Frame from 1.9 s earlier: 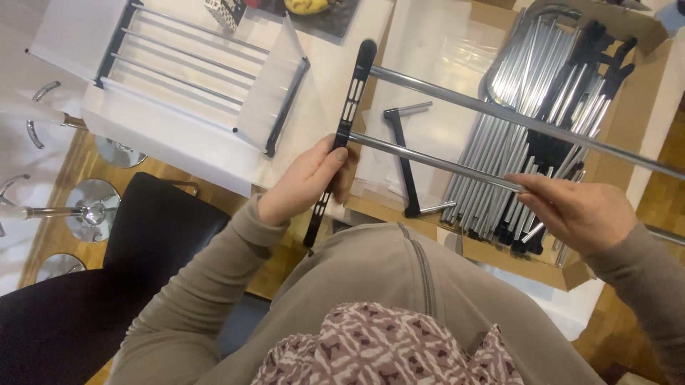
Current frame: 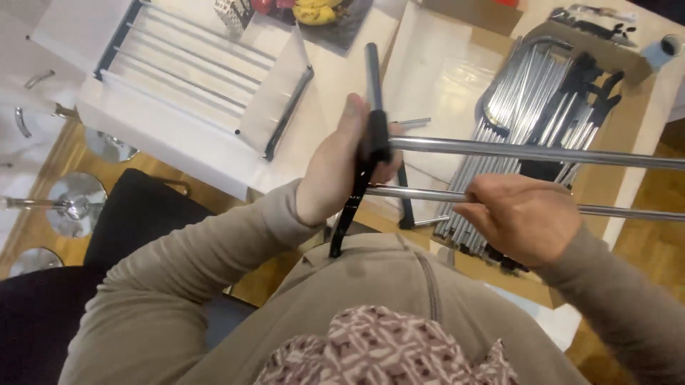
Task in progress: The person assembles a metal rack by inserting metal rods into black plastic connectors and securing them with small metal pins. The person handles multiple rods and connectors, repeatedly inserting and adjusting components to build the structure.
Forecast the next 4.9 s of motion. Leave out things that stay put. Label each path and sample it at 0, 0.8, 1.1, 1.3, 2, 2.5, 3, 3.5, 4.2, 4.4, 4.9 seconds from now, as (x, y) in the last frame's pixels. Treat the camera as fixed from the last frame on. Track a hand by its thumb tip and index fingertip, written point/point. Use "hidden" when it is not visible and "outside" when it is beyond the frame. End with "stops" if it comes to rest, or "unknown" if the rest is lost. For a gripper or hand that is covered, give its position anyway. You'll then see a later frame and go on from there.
black plastic connector bar: (359, 184) (368, 215) (385, 64) (384, 66) (393, 88) (393, 103) (391, 103) (390, 107) (386, 112) (386, 111) (378, 130)
long metal rod: (524, 204) (549, 178) (553, 133) (557, 132) (591, 166) (571, 170) (562, 166) (560, 169) (560, 171) stops
long metal rod: (535, 153) (543, 200) (534, 190) (544, 197) (573, 226) (563, 227) (555, 223) (552, 226) (550, 229) (550, 230) (545, 225)
short metal tube: (374, 77) (356, 160) (353, 115) (358, 150) (369, 190) (371, 191) (368, 187) (367, 188) (362, 194) (363, 194) (342, 161)
short metal tube: hidden hidden outside outside outside outside (414, 3) hidden hidden hidden (407, 43)
left hand: (357, 91)/(392, 159) (351, 162)/(397, 186) (335, 105)/(360, 97) (338, 110)/(370, 107) (375, 139)/(391, 134) (376, 146)/(392, 144) (374, 143)/(391, 143) (373, 146)/(391, 144) (369, 150)/(387, 148) (370, 150)/(388, 148) (362, 141)/(372, 164)
right hand: (456, 210)/(485, 208) (425, 193)/(461, 186) (429, 104)/(468, 111) (428, 108)/(464, 113) (429, 137)/(463, 139) (428, 147)/(459, 148) (428, 145)/(460, 146) (428, 146)/(459, 148) (425, 148)/(456, 152) (425, 149)/(456, 153) (412, 154)/(443, 156)

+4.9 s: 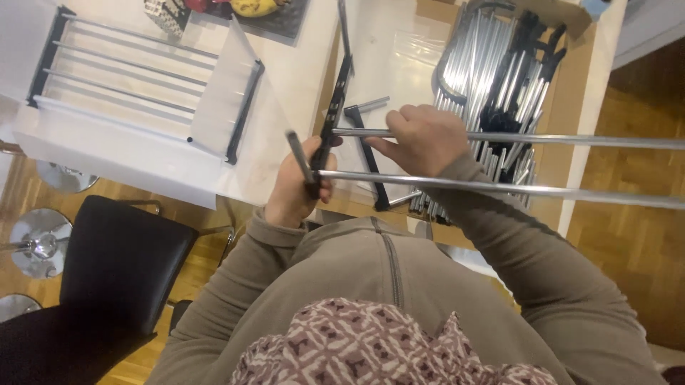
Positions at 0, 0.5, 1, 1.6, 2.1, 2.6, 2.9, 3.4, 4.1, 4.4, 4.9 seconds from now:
black plastic connector bar: (331, 120) (315, 125) (286, 178) (364, 177) (306, 211) (326, 212) (339, 190) (315, 220) (308, 218) (320, 199) (326, 202)
long metal rod: (508, 138) (493, 104) (426, 165) hidden hidden hidden hidden hidden hidden hidden hidden
long metal rod: (503, 188) (481, 74) (431, 117) hidden hidden hidden hidden hidden hidden hidden hidden
short metal tube: (300, 157) (293, 45) (280, 73) hidden hidden (364, 211) (358, 169) hidden hidden hidden hidden
short metal tube: (344, 27) hidden hidden hidden hidden hidden hidden hidden (79, 174) (138, 147) hidden
left hand: (317, 134)/(331, 155) (284, 123)/(304, 136) (281, 98)/(312, 118) (354, 189)/(364, 196) (361, 266)/(344, 220) (350, 252)/(367, 213) (340, 215)/(358, 189) (318, 254)/(346, 218) (317, 236)/(308, 219) (321, 221)/(316, 214) (328, 232)/(332, 226)
right hand: (370, 139)/(401, 137) (365, 123)/(398, 130) (329, 156)/(351, 172) (350, 117)/(337, 122) (384, 229)/(429, 192) (366, 234)/(388, 172) (359, 183)/(378, 125) (339, 212)/(375, 182) (319, 232)/(349, 174) (316, 176)/(360, 155) (326, 221)/(354, 169)

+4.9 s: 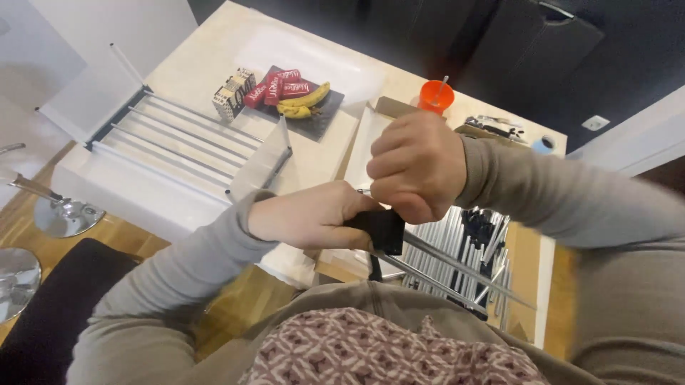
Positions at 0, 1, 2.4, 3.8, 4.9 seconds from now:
black plastic connector bar: (371, 227) (288, 225) (353, 183) (382, 136) (393, 129)
short metal tube: hidden hidden (346, 259) (305, 99) (299, 116)
left hand: (372, 247)/(371, 247) (266, 158)/(300, 192) (344, 98)/(351, 137) (449, 142)/(434, 129) (484, 93)/(463, 88)
right hand: (395, 212)/(402, 197) (327, 180)/(323, 171) unknown

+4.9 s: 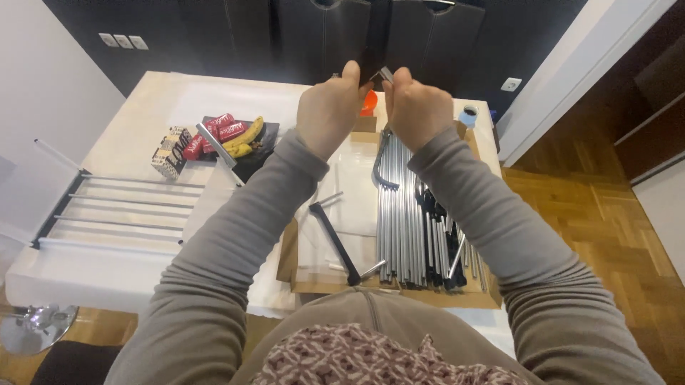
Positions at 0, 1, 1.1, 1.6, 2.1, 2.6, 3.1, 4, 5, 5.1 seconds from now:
black plastic connector bar: (305, 134) (238, 167) (235, 169) (254, 182) (288, 168) (263, 204) (303, 189) (290, 250) (295, 261) (293, 256)
long metal rod: hidden (296, 151) (298, 153) (306, 171) (320, 143) (297, 163) (291, 169) (285, 174) (296, 173) (295, 172)
long metal rod: hidden (269, 153) (268, 153) (281, 163) (298, 138) (286, 155) (297, 168) (309, 182) (325, 184) (326, 185)
black plastic connector bar: (336, 244) (336, 244) (336, 244) (336, 244) (336, 244) (336, 244) (336, 244) (336, 244) (369, 163) (370, 166)
short metal tube: (331, 199) (331, 199) (331, 199) (331, 199) (331, 199) (331, 199) (331, 199) (331, 199) (380, 120) (376, 122)
short metal tube: (372, 269) (372, 269) (372, 269) (372, 269) (372, 269) (372, 269) (372, 269) hidden (404, 255) (410, 256)
short metal tube: (215, 145) (347, 189) (342, 197) (352, 237) (362, 231) (337, 276) (348, 295) hidden hidden hidden
left hand: (368, 82)/(350, 83) (304, 241)/(273, 188) (303, 248)/(273, 193) (312, 265)/(294, 215) (274, 221)/(273, 151) (286, 205)/(294, 239) (335, 225)/(329, 245) (265, 258)/(251, 253) (277, 264)/(263, 256) (284, 256)/(269, 246)
right hand: (387, 82)/(401, 91) (347, 197)/(332, 186) (347, 203)/(328, 192) (358, 230)/(359, 226) (344, 236)/(362, 229) (331, 263)/(357, 271) (335, 304)/(361, 308) (344, 248)/(344, 240) (418, 151)/(421, 157) (408, 153)/(413, 159)

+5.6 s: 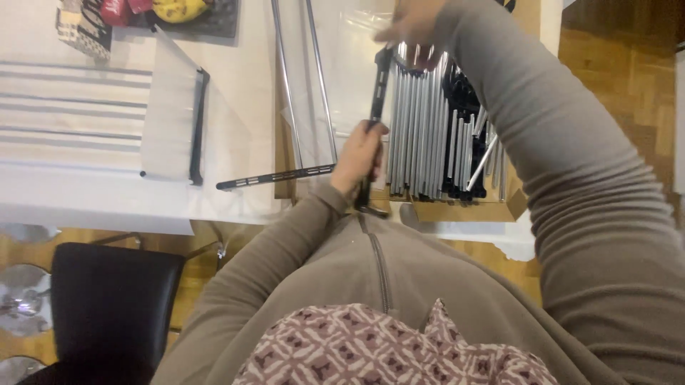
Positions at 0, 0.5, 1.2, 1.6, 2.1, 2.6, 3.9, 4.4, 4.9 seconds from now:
black plastic connector bar: (375, 123) (330, 124) (271, 181) (289, 183) (349, 194) (383, 167) (410, 205) (369, 185) (403, 196)
short metal tube: (357, 16) (303, 2) (233, 87) (248, 87) (339, 82) (414, 145) (647, 109) (495, 66) (515, 80)
short metal tube: (375, 212) (283, 225) (295, 278) (306, 281) (345, 298) hidden (393, 313) (437, 332) (449, 355)
left hand: (381, 127)/(387, 133) (304, 110)/(339, 115) (271, 170)/(301, 172) (287, 173)/(312, 176) (342, 180)/(361, 190) (380, 180)/(374, 174) (414, 153)/(400, 176) (360, 123)/(379, 148) (406, 138)/(422, 173)
right hand: (379, 35)/(402, 59) (381, 142)/(373, 144) (402, 176)/(396, 176) (406, 179)/(402, 182) (407, 106)/(400, 78) (377, 158)/(398, 142) (554, 30)/(502, 67) (466, 51)/(451, 53) (445, 71)/(454, 57)

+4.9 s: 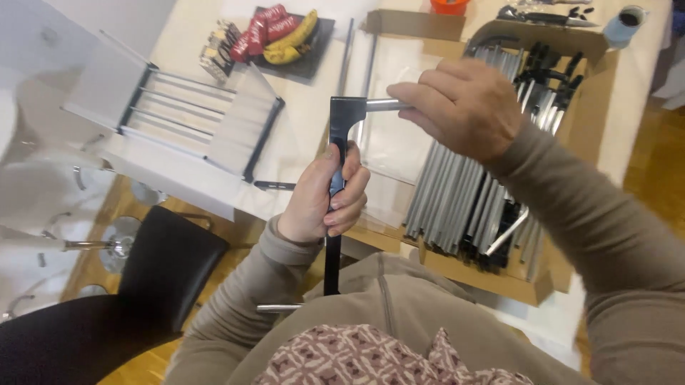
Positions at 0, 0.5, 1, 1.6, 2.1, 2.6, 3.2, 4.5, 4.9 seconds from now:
black plastic connector bar: (337, 198) (360, 207) (357, 189) (362, 207) (317, 101) (319, 100) (402, 112) (256, 124) (256, 119)
short metal tube: (401, 105) (422, 119) (428, 100) (428, 135) hidden hidden hidden hidden hidden
short metal tube: (280, 308) (296, 306) (294, 289) (282, 301) (325, 205) (365, 185) (343, 248) (406, 164) (418, 165)
left hand: (332, 143)/(346, 177) (362, 158)/(369, 196) (353, 87)/(377, 150) (369, 127)/(385, 182) (280, 47)/(303, 87) (296, 65)/(324, 92) (411, 113)/(404, 151) (215, 106)/(267, 140) (221, 109)/(278, 140)
right hand: (393, 103)/(398, 92) (414, 118)/(430, 139) (401, 103)/(449, 103) (409, 135)/(457, 162) (374, 111)/(393, 85) (350, 176)/(361, 191) (310, 264)/(351, 258) (440, 115)/(434, 169) (445, 122)/(449, 163)

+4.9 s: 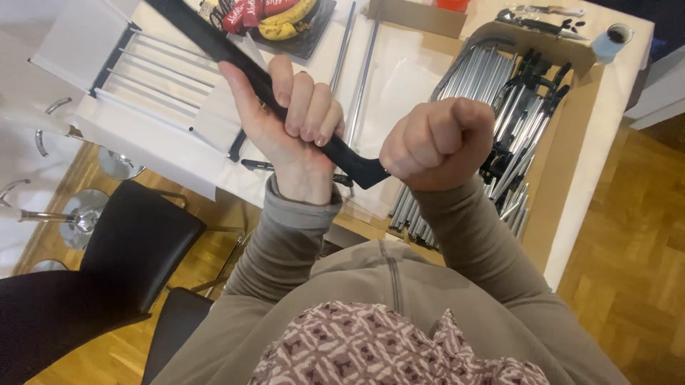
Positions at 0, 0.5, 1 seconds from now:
black plastic connector bar: (262, 83) (291, 70) (518, 187)
short metal tube: (423, 148) (405, 126) hidden
left hand: (225, 68)/(283, 108) (276, 33)/(312, 89) (453, 197)/(461, 186)
right hand: (456, 105)/(453, 148) (448, 99)/(425, 107) (380, 184)/(364, 182)

